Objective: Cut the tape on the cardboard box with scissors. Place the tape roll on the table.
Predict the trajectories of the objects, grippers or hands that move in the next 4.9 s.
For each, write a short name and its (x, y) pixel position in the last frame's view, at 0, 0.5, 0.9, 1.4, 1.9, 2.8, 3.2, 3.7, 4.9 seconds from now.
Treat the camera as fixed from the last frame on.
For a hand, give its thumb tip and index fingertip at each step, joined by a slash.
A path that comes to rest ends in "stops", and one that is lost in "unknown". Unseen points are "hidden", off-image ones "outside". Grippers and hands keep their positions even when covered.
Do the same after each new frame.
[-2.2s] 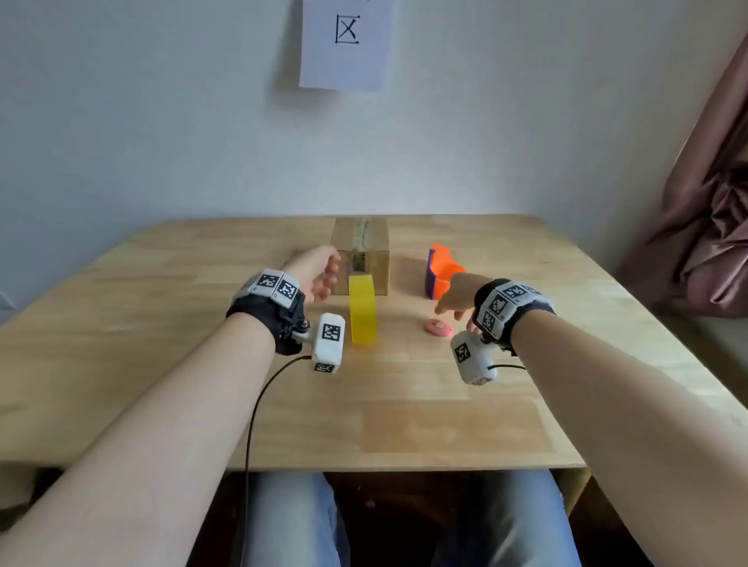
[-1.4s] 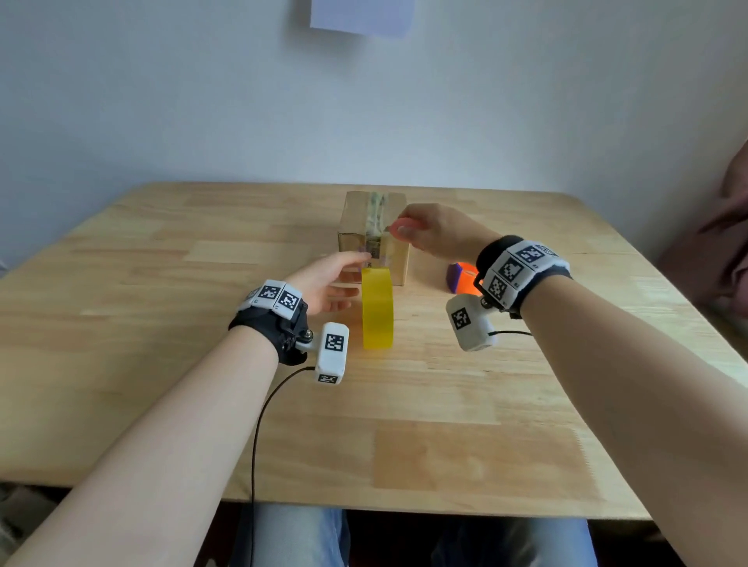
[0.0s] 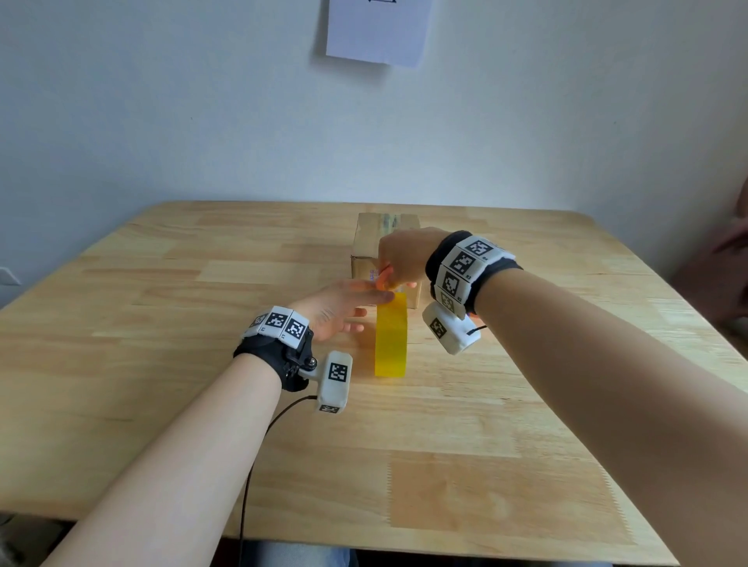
yellow tape roll: (392, 334) (390, 335) (390, 336) (392, 337) (392, 337) (400, 341) (399, 341) (399, 338) (405, 345)
small pink round cutter: (386, 278) (395, 279) (417, 280) (397, 271) (401, 281) (421, 272) (407, 280) (425, 282) hidden
left hand: (394, 298)/(390, 293) (396, 300)/(391, 294) (394, 304)/(396, 296) (398, 309)/(392, 294) (403, 310)/(399, 299) (416, 313)/(408, 290) (411, 316)/(402, 287) (415, 312)/(413, 295) (423, 306)/(410, 300)
right hand: (386, 279)/(401, 286) (392, 282)/(402, 295) (416, 285)/(422, 295) (389, 280)/(390, 285) (400, 285)/(409, 291) (410, 278)/(415, 279) (399, 284)/(401, 284) (415, 288)/(414, 287) (418, 299)/(430, 348)

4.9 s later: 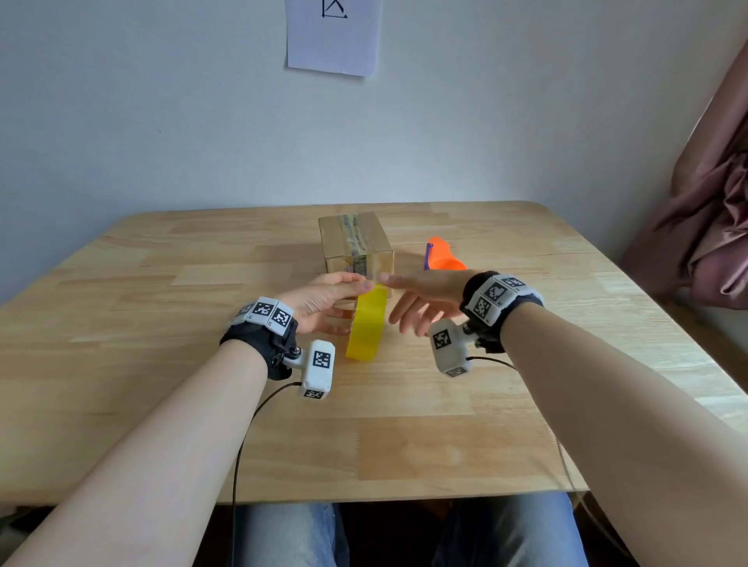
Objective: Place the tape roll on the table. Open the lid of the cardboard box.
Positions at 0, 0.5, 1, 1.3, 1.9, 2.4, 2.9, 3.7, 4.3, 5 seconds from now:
yellow tape roll: (367, 323) (429, 278) (501, 301) (494, 312) (508, 302) stops
left hand: (378, 285)/(372, 285) (365, 265)/(365, 280) (369, 284)/(368, 287) (371, 286)/(365, 292) (353, 294)/(347, 298) (351, 295)/(348, 297) (353, 297)/(349, 301) (317, 248)/(312, 262) (339, 250)/(330, 263) (340, 251)/(331, 262)
right hand: (375, 280)/(392, 326) (423, 244)/(424, 257) (482, 277)/(503, 280) (470, 295)/(494, 296) (356, 255)/(351, 251) (339, 264)/(355, 263) (340, 283)/(355, 262) (350, 281)/(359, 261) (363, 286)/(361, 251) (342, 283)/(360, 249)

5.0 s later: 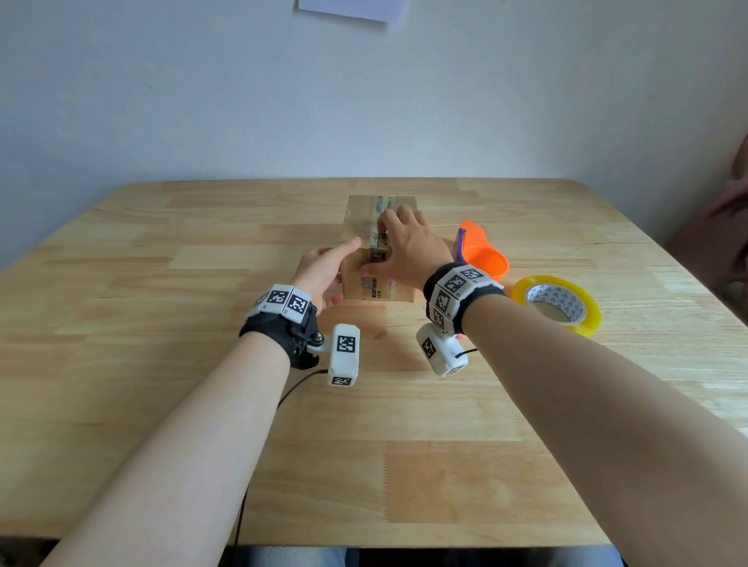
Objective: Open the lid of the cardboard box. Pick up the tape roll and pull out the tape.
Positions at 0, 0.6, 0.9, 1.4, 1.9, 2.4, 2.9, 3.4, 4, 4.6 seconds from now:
yellow tape roll: (555, 305) (555, 305) (555, 305) (555, 305) (555, 305) (555, 305) (536, 317) (526, 271) (409, 290) (410, 297)
left hand: (362, 237)/(349, 249) (361, 235)/(349, 249) (361, 236)/(347, 250) (362, 235)/(350, 251) (364, 236)/(351, 251) (351, 227)/(344, 252) (386, 268)/(397, 280) (446, 271)/(448, 269) (429, 269)/(421, 274) (416, 306)/(420, 292)
right hand: (363, 274)/(385, 235) (369, 280)/(385, 234) (387, 276)/(384, 236) (392, 256)/(381, 230) (367, 280)/(381, 235) (385, 236)/(394, 213) (505, 309)/(535, 294) (513, 226)/(523, 207) (420, 256)/(411, 246) (417, 250)/(415, 252)

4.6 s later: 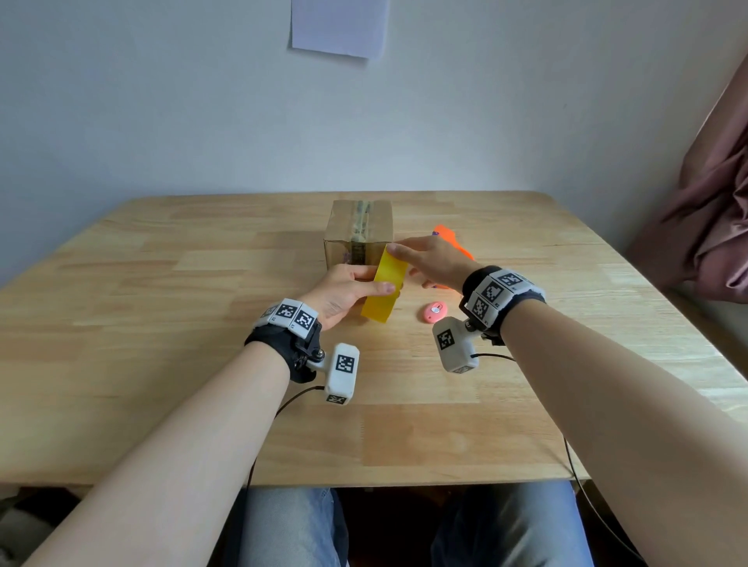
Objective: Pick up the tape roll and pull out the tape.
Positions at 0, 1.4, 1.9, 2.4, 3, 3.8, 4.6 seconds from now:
left hand: (390, 291)/(394, 282) (402, 276)/(402, 280) (400, 274)/(398, 282) (402, 278)/(401, 285) stops
right hand: (389, 244)/(389, 247) (389, 261)/(389, 261) (390, 263)/(390, 259) (395, 267)/(396, 267) (392, 264)/(395, 263) (391, 258)/(390, 260) (401, 263)/(400, 261)

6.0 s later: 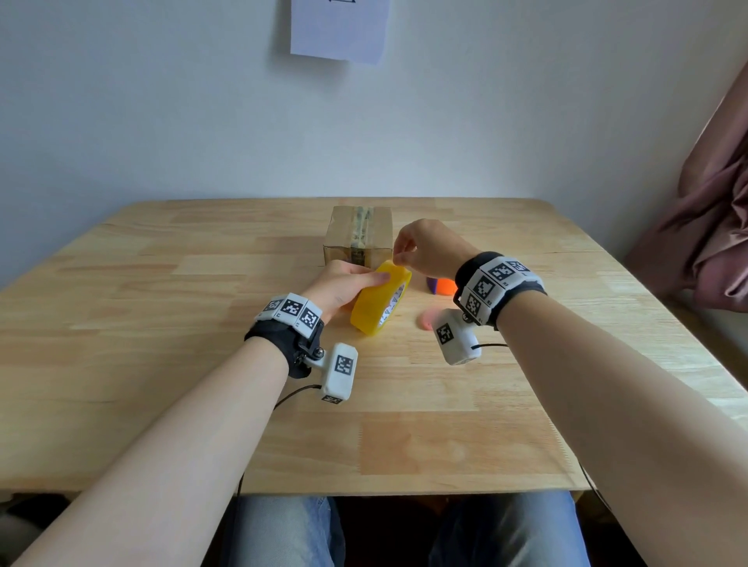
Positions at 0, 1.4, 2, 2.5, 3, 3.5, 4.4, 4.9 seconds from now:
yellow tape roll: (380, 297) (392, 309) stops
left hand: (391, 276)/(386, 280) (401, 270)/(399, 256) (407, 270)/(405, 264) (398, 259)/(398, 260) (387, 254)/(385, 252) (399, 260)/(398, 255) (396, 255)/(394, 256) (394, 255)/(394, 255)

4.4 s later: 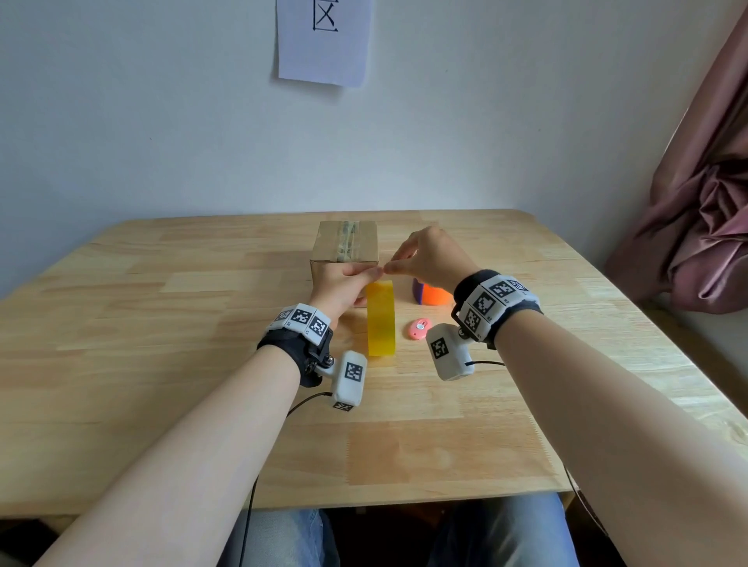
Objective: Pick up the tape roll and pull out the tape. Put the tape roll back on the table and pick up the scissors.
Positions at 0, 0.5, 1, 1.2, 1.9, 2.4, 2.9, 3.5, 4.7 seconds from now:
yellow tape roll: (381, 318) (382, 319) (382, 319) (381, 320) (380, 319) (379, 324) (438, 279) (484, 314) (469, 324)
left hand: (381, 268)/(378, 268) (379, 268)/(379, 268) (380, 271)/(380, 264) (380, 271)/(378, 270) (387, 268)/(379, 268) (376, 296)/(373, 302) (407, 253)/(402, 258) (335, 250)/(301, 260) (345, 261)/(313, 270)
right hand: (386, 268)/(393, 267) (380, 273)/(381, 275) (378, 275)/(377, 278) (383, 275)/(382, 273) (372, 270)/(384, 279) (376, 281)/(385, 287) (424, 259)/(439, 247) (450, 315)/(459, 297) (439, 288)/(439, 277)

